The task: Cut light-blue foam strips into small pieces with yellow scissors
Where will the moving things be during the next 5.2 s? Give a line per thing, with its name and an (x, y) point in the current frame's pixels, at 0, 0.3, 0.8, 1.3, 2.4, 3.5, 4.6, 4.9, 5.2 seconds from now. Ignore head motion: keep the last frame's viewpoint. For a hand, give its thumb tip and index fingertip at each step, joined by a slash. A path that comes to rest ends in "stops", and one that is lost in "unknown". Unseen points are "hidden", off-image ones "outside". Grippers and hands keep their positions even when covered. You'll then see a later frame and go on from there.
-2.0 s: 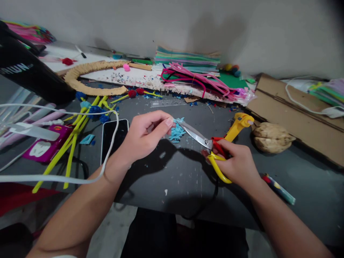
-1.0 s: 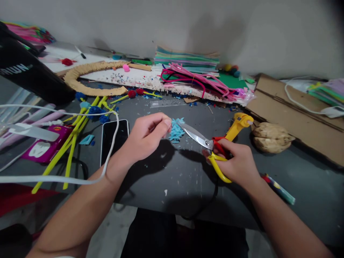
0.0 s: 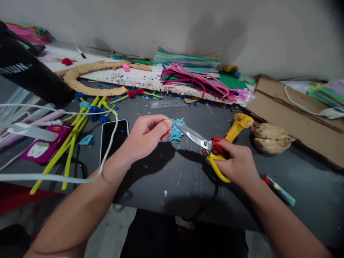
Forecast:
left hand: (172, 122)/(166, 138) (172, 122)/(167, 139) (172, 123)/(165, 140) (172, 123)/(164, 141) (170, 125)/(159, 136) (173, 124)/(174, 129) stops

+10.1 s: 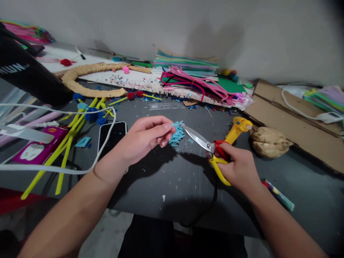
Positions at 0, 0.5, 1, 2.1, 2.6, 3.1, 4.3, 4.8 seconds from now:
left hand: (172, 129)/(174, 132) (169, 126)/(169, 136) (169, 129)/(166, 138) (170, 130)/(169, 140) (171, 130)/(168, 140) (172, 129)/(169, 139) (177, 128)/(174, 138) (177, 128)/(175, 138)
right hand: (214, 157)/(216, 158) (215, 157)/(216, 151) (214, 156)/(214, 150) (213, 156)/(214, 155) stops

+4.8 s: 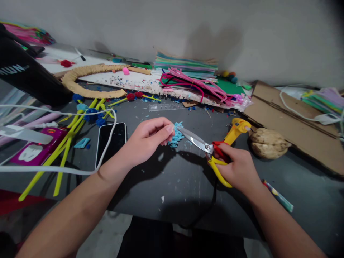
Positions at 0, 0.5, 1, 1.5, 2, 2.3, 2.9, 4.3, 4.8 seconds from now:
scissors with yellow and red handles: (209, 149) (209, 149) (209, 149) (209, 150) (213, 148) (210, 150) (209, 149) (214, 139) (212, 141)
left hand: (176, 129)/(174, 138) (176, 129)/(174, 139) (176, 129)/(174, 139) (176, 130)/(175, 138) (175, 129)/(175, 137) (176, 129)/(175, 137) (175, 129)/(175, 138) (158, 138)/(158, 135) (167, 128)/(161, 124)
right hand: (212, 158)/(212, 156) (212, 158)/(214, 158) (212, 158)/(214, 157) (212, 158)/(214, 158) (214, 160)/(217, 159) (214, 161)/(214, 158) (212, 158)/(213, 158) (217, 153)/(219, 151) (213, 153)/(218, 154)

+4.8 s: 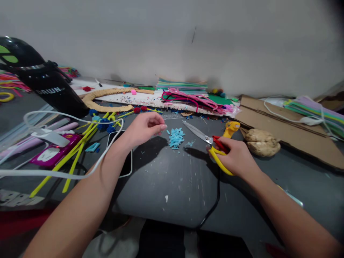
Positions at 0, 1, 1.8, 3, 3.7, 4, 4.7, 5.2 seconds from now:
left hand: (168, 128)/(163, 127) (176, 129)/(174, 133) (175, 129)/(175, 133) (176, 129)/(175, 133) (176, 130)/(176, 134) (176, 130)/(176, 134) (176, 130)/(175, 135) (176, 129)/(173, 137)

